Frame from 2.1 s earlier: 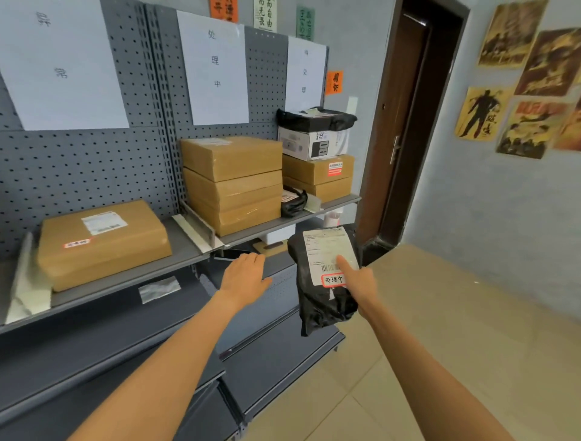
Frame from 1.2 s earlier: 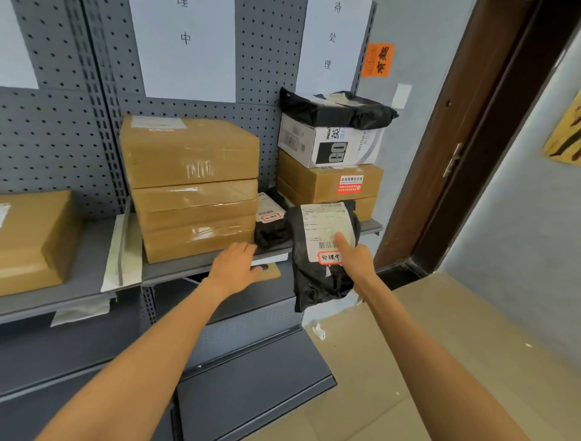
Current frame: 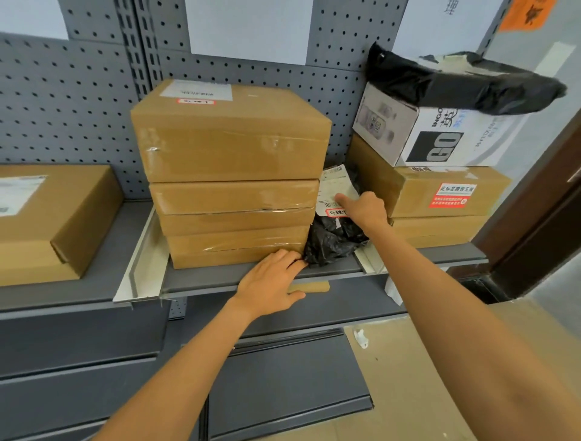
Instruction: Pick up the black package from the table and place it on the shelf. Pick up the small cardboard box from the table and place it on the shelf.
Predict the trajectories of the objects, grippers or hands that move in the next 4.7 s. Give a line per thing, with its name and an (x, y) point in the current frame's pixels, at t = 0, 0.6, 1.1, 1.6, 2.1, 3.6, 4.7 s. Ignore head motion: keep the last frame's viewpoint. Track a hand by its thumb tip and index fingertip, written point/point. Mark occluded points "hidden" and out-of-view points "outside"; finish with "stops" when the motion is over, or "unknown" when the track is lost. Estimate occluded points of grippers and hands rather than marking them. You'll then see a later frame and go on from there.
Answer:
left hand: (307, 291)/(306, 259) (249, 318)/(240, 278) outside unknown
right hand: (337, 194)/(353, 206) (318, 285)/(335, 246) outside/(93, 432) unknown

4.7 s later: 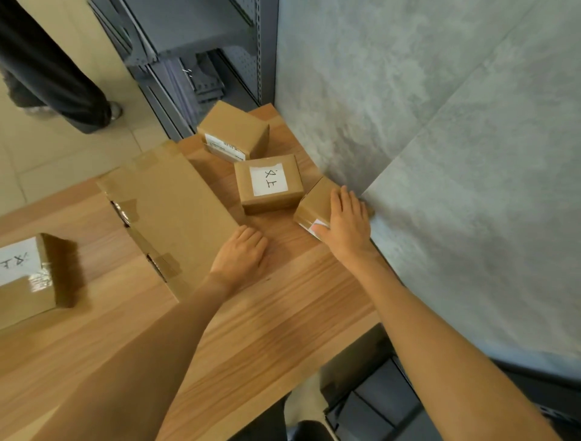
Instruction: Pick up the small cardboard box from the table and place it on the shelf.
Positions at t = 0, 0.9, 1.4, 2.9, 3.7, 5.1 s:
small cardboard box with red-edged 处理中 sticker: (322, 207) (317, 215) (313, 263) outside hidden hidden
left hand: (268, 249)/(260, 249) (307, 214)/(317, 224) (314, 261)/(311, 223) outside unknown
right hand: (313, 224)/(337, 189) (345, 211)/(332, 208) (335, 233)/(328, 236) outside unknown

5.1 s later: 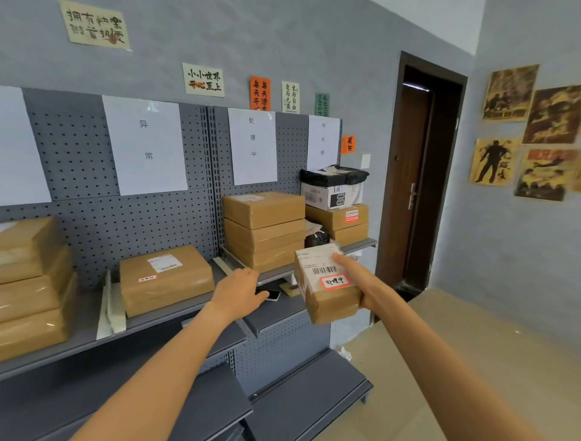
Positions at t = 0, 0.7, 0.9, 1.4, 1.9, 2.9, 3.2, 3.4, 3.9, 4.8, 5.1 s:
small cardboard box with red-edged 处理中 sticker: (327, 282) (341, 250) (341, 245) (330, 226) (313, 218) (308, 224) (314, 220) (314, 220) (314, 220) hidden hidden
left hand: (269, 287)/(258, 273) (302, 265)/(295, 261) (307, 264)/(299, 263) (311, 267)/(304, 258) (308, 272)/(302, 260) (310, 271)/(302, 259) (296, 261)/(287, 252) (282, 261)/(272, 256) (221, 309)/(202, 300) outside outside
right hand: (331, 258)/(325, 268) (344, 231)/(340, 242) (345, 227)/(341, 238) (333, 211)/(333, 217) (312, 205)/(311, 212) (308, 210)/(312, 216) (312, 217)/(315, 216) (304, 233)/(304, 225) (248, 288)/(241, 269) outside outside

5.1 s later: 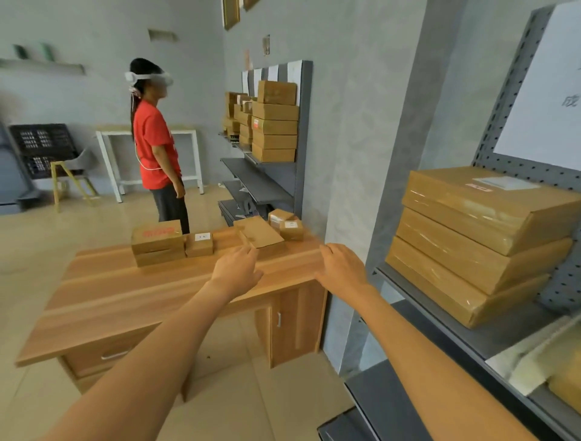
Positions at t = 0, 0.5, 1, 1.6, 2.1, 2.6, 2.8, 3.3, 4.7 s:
small cardboard box with red-edged 已完成 sticker: (291, 229) (291, 229) (291, 229) (291, 229) (291, 229) (290, 228) (290, 230) (287, 223) (281, 221)
left hand: (263, 269)/(257, 254) (251, 229)/(247, 220) (254, 212)/(250, 205) (268, 215)/(264, 211) (271, 229)/(266, 225) (274, 234)/(267, 230) (274, 235)/(267, 231) (274, 236)/(267, 230) (276, 211)/(275, 219)
right hand: (315, 267)/(321, 247) (291, 224)/(296, 209) (289, 207)/(293, 197) (293, 206)/(297, 197) (289, 221)/(291, 214) (286, 229)/(291, 218) (286, 234)/(289, 221) (290, 214)/(290, 220) (285, 202)/(294, 209)

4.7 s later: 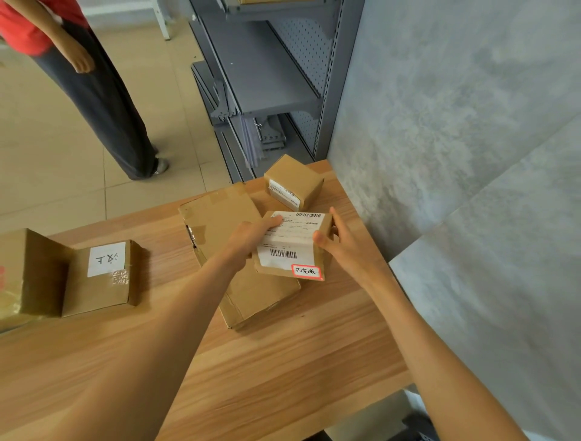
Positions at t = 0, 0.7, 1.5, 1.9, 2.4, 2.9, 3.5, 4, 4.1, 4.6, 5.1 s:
small cardboard box with red-edged 已完成 sticker: (293, 245) (316, 219) (399, 303) outside hidden hidden hidden hidden hidden hidden hidden
left hand: (281, 216)/(278, 232) (259, 203)/(255, 213) (283, 310)/(290, 276) outside unknown
right hand: (310, 232)/(330, 206) (341, 203)/(326, 210) (464, 386)/(420, 348) unknown

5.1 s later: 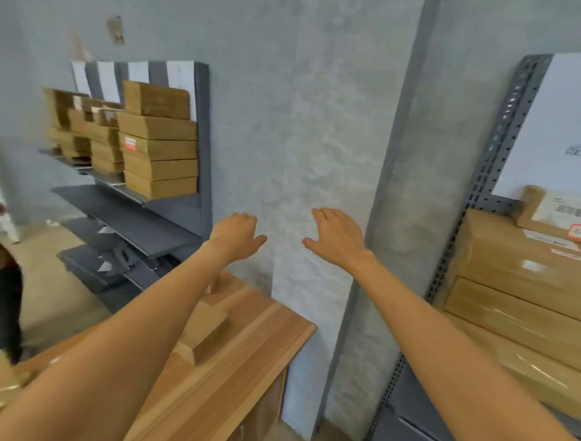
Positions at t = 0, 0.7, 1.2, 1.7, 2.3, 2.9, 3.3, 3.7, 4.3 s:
small cardboard box with white 异常 sticker: (196, 274) (196, 274) (196, 274) (196, 274) (194, 271) (200, 276) (207, 266) (214, 266) (222, 245)
left hand: (266, 232)/(253, 222) (129, 283)/(115, 276) (171, 280)/(159, 276) (173, 288)/(165, 285) (169, 295)/(164, 294) (168, 292)/(165, 290) (194, 271)/(186, 255) (205, 265)/(203, 255) (213, 233)/(212, 254)
right hand: (303, 236)/(315, 211) (189, 268)/(198, 246) (211, 268)/(216, 251) (214, 273)/(215, 262) (197, 285)/(203, 265) (206, 277)/(206, 268) (217, 265)/(213, 265) (222, 258)/(218, 260) (227, 238)/(227, 249)

